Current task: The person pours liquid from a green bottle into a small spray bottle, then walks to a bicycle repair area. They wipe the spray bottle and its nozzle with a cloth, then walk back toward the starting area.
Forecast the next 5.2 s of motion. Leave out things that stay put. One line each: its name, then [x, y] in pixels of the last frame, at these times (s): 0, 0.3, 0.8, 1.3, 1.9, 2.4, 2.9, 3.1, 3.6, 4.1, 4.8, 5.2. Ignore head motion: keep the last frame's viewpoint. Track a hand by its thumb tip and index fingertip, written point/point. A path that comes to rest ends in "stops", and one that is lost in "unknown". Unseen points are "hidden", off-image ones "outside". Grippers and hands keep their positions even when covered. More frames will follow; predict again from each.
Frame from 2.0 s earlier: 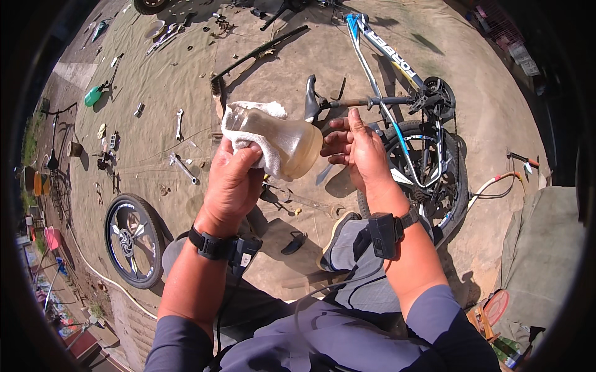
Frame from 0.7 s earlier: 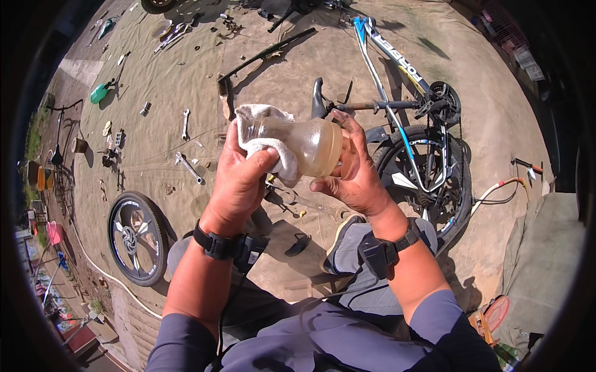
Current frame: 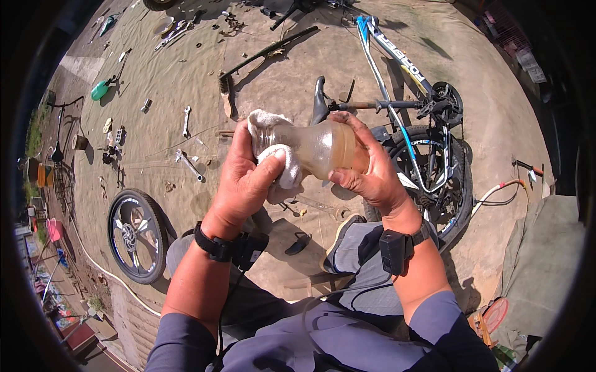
translucent plastic spray bottle body: [309, 149] [314, 153] [315, 156] [314, 154] [311, 157] [309, 158] [325, 143] [332, 143] [309, 172] [314, 149] [400, 154] [409, 161]
white cloth: [277, 156] [275, 154] [275, 155] [274, 159] [272, 159] [273, 160] [253, 158] [245, 144] [280, 190] [287, 152] [273, 162] [277, 165]
left hand: [283, 151]/[276, 119] [273, 142]/[271, 119] [267, 134]/[273, 123] [264, 135]/[271, 126] [260, 131]/[273, 127] [260, 128]/[276, 131] [234, 121]/[259, 134] [214, 117]/[240, 112] [277, 136]/[291, 149] [261, 135]/[288, 119] [246, 136]/[270, 135] [257, 138]/[277, 138]
right hand: [330, 178]/[335, 114] [336, 178]/[332, 115] [319, 194]/[328, 121] [318, 188]/[327, 124] [314, 195]/[328, 124] [315, 195]/[329, 128] [331, 178]/[355, 116] [353, 153]/[353, 117] [326, 203]/[330, 136] [363, 135]/[327, 139] [457, 163]/[388, 98] [464, 176]/[395, 98]

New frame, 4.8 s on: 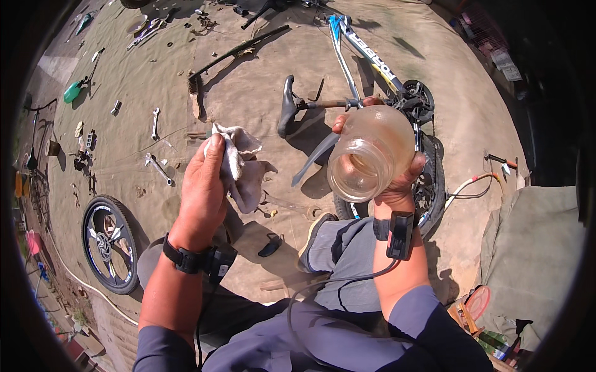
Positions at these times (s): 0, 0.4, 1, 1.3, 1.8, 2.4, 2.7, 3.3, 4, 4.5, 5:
translucent plastic spray bottle body: [371, 152] [380, 159] [333, 138] [275, 142] [228, 134] [235, 167] [233, 164] [238, 163] stops
white cloth: [240, 164] [244, 167] [249, 167] [215, 149] [202, 131] [223, 153] [219, 145] [324, 145] [244, 136] [281, 145] [285, 144]
left hand: [213, 137]/[237, 136] [224, 139]/[244, 139] [241, 151]/[249, 137] [227, 153]/[222, 120] [215, 146]/[205, 125] [225, 171]/[223, 159] [225, 162]/[218, 150] [322, 176]/[317, 140] [254, 126]/[256, 132] [287, 131]/[280, 143] [281, 135]/[277, 131]
right hand: [430, 160]/[357, 96] [438, 172]/[365, 96] [388, 153]/[343, 96] [311, 144]/[297, 113] [316, 115]/[298, 116] [355, 108]/[303, 104] [359, 107]/[305, 101] [353, 126]/[291, 125] [373, 135]/[294, 138] [341, 148]/[272, 157] [278, 218]/[272, 147]

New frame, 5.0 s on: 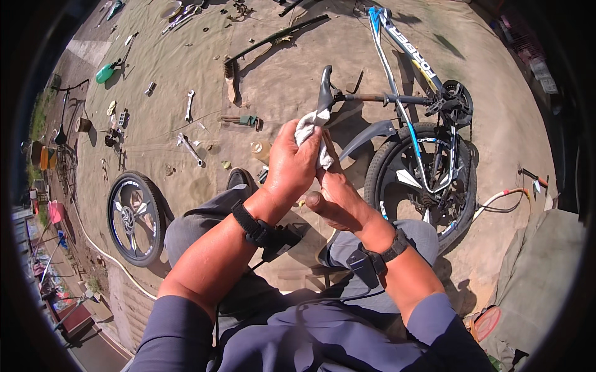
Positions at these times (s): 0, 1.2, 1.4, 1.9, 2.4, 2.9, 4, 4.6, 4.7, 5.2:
white cloth: [315, 136] [325, 177] [313, 167] [326, 173] [337, 140] [346, 153] [173, 145] [178, 143] [185, 141] [259, 151]
black spray head with yellow nozzle: [264, 174] [264, 174] [264, 174] [264, 174] [264, 174] [264, 174] [269, 180] [273, 180] [274, 179] [285, 205]
left hand: [311, 126]/[308, 121] [338, 164]/[340, 175] [319, 137]/[336, 151] [331, 145]/[317, 110] [335, 182]/[337, 150] [279, 138]/[287, 119] [165, 148]/[167, 139] [173, 147]/[176, 137] [180, 145]/[183, 135] [252, 167]/[266, 147]
right hand: [299, 211]/[302, 137] [332, 159]/[331, 115] [329, 163]/[374, 94] [342, 139]/[322, 139] [332, 131]/[325, 137] [338, 129]/[333, 133] [282, 181]/[285, 175] [285, 177]/[287, 176] [288, 173]/[289, 171] [319, 181]/[304, 176]

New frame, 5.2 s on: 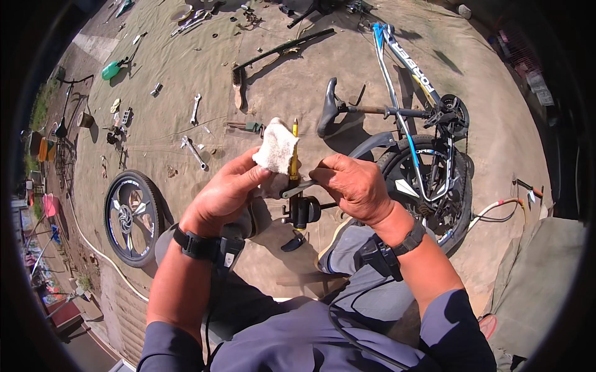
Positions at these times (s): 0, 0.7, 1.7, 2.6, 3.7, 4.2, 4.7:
white cloth: [277, 151] [269, 149] [287, 123] [274, 124] [322, 161] [333, 157] [362, 158]
black spray head with yellow nozzle: [299, 203] [342, 197] [357, 146] [356, 157] [364, 139] [370, 135] [374, 128]
left hand: [271, 165]/[282, 149] [295, 162]/[303, 142] [309, 134]/[321, 124] [286, 124]/[295, 114] [311, 160]/[316, 128] [327, 155]/[328, 117] [347, 166]/[357, 131]
right hand: [330, 184]/[317, 177] [359, 195]/[339, 186] [348, 165]/[361, 133] [347, 174]/[362, 142] [358, 152]/[362, 138] [363, 146]/[360, 132] [371, 147]/[362, 135]

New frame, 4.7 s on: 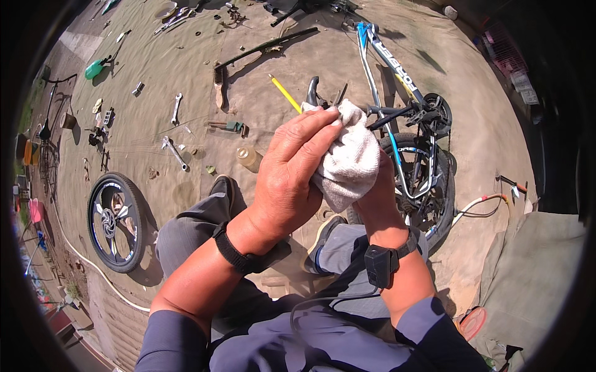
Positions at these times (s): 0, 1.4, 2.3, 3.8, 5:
white cloth: [346, 156] [322, 157] [306, 144] [275, 130] [266, 125]
black spray head with yellow nozzle: [359, 126] [353, 146] [346, 163] [331, 143] [319, 153]
left hand: [332, 164]/[342, 129] [327, 173]/[329, 136] [316, 165]/[331, 146] [286, 146]/[302, 133] [279, 127]/[288, 117]
right hand: [355, 145]/[346, 133] [357, 144]/[338, 126] [361, 165]/[353, 135] [345, 143]/[348, 114] [336, 159]/[344, 119]

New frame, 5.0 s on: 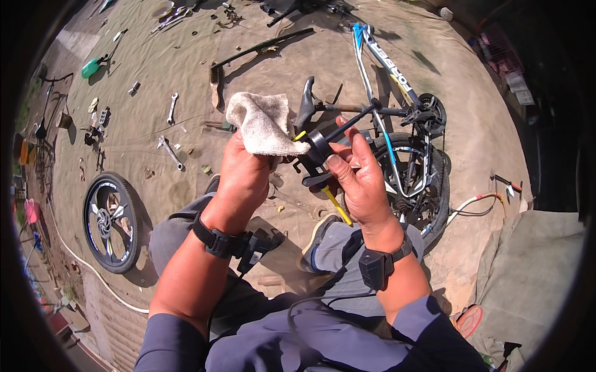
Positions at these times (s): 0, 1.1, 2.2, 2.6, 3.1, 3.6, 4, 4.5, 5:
white cloth: [263, 124] [299, 149] [289, 150] [306, 161] [315, 183] [294, 166] [280, 160] [280, 157] [281, 155]
black spray head with yellow nozzle: [315, 151] [332, 141] [325, 139] [336, 137] [348, 151] [336, 163] [322, 174] [330, 172] [332, 161]
left hand: [276, 126]/[285, 116] [315, 158]/[313, 131] [309, 155]/[311, 140] [317, 171]/[310, 135] [318, 187]/[315, 154] [331, 187]/[334, 148] [306, 150]/[318, 132] [312, 166]/[313, 150] [316, 158]/[316, 146]
right hand: [331, 157]/[339, 118] [329, 155]/[339, 118] [334, 150]/[349, 111] [336, 152]/[345, 115] [355, 162]/[347, 118] [320, 194]/[336, 129] [324, 199]/[341, 129] [338, 194]/[349, 120] [332, 178]/[351, 121]

